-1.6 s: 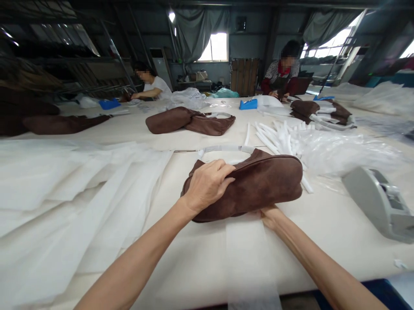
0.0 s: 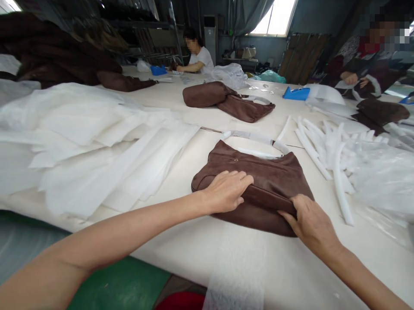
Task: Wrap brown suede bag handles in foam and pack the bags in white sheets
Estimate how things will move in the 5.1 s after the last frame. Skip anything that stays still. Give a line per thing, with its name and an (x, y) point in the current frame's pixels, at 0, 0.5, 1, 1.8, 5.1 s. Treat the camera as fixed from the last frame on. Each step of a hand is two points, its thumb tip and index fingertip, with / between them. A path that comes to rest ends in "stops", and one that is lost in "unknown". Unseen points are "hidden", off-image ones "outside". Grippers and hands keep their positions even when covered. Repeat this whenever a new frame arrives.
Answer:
left hand: (242, 199)/(248, 189) (211, 199)/(213, 188) (198, 192)/(203, 196) (240, 213)/(258, 202) (248, 199)/(260, 192)
right hand: (284, 205)/(290, 207) (289, 212)/(270, 202) (293, 222)/(267, 218) (299, 237)/(277, 225) unknown

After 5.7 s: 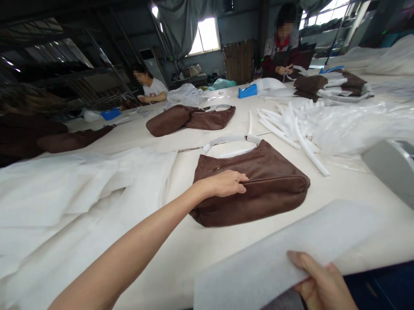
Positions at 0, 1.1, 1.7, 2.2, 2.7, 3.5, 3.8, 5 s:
brown suede handbag: (251, 183) (237, 173) (238, 167) (237, 169) (241, 172) (240, 176) (239, 175) (244, 182)
folded white sheet: (285, 254) (241, 211) (259, 202) (272, 205) stops
white foam tube: (307, 149) (307, 149) (307, 149) (303, 133) (361, 195) (269, 197) (277, 195) hidden
left hand: (244, 189)/(250, 187) (237, 190)/(246, 182) (231, 189)/(249, 175) (229, 192)/(245, 177) (239, 191)/(246, 188) (236, 195)/(245, 187) (234, 201)/(247, 191) (257, 210)/(259, 188)
right hand: (287, 244)/(284, 240) (252, 211)/(251, 209) (300, 193)/(291, 198) (303, 139)/(308, 136) (357, 195)/(354, 194) (244, 198)/(245, 205) (242, 197)/(238, 201) (279, 208)/(264, 200)

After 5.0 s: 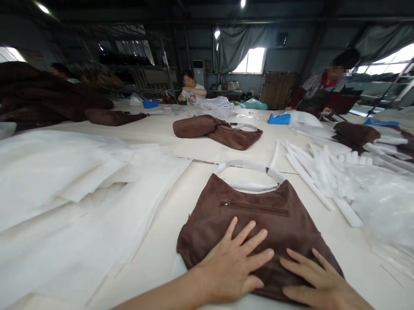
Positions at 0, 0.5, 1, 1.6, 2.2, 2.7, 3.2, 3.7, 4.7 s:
brown suede handbag: (256, 232) (252, 223) (253, 226) (253, 230) (256, 236) (257, 232) (261, 236) (261, 232) (257, 229)
long white wrapping strip: hidden hidden (247, 161) (255, 211) (263, 223) (262, 235) (269, 250) (271, 279) (275, 248)
left hand: (264, 287)/(275, 253) (262, 258)/(272, 250) unknown
right hand: (298, 302)/(278, 276) (261, 175)/(263, 174) (252, 168)/(254, 169) (262, 223)/(251, 208) (265, 233)/(252, 219) (285, 264)/(266, 244) outside outside/(281, 300) (263, 226)/(273, 237)

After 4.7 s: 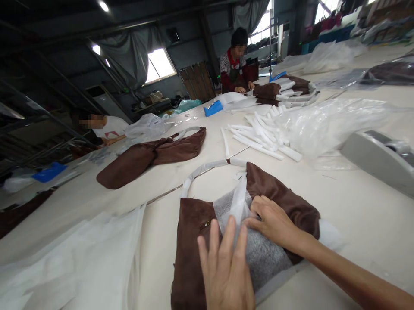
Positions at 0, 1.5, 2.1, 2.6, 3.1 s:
brown suede handbag: (239, 232) hidden hidden (239, 239) (240, 244)
long white wrapping strip: (256, 245) hidden hidden (251, 234) (254, 238)
piece of clear tape: hidden outside outside (295, 241) (230, 202)
right hand: (247, 219)/(258, 223) outside outside (316, 255)/(339, 270) (247, 201)/(244, 200)

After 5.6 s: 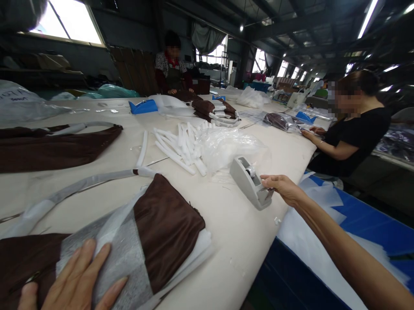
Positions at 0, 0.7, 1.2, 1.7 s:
brown suede handbag: hidden (93, 289) (104, 288) (103, 293)
long white wrapping strip: hidden (112, 273) (117, 285) (117, 283)
piece of clear tape: (260, 180) (193, 218) (76, 284) (47, 268)

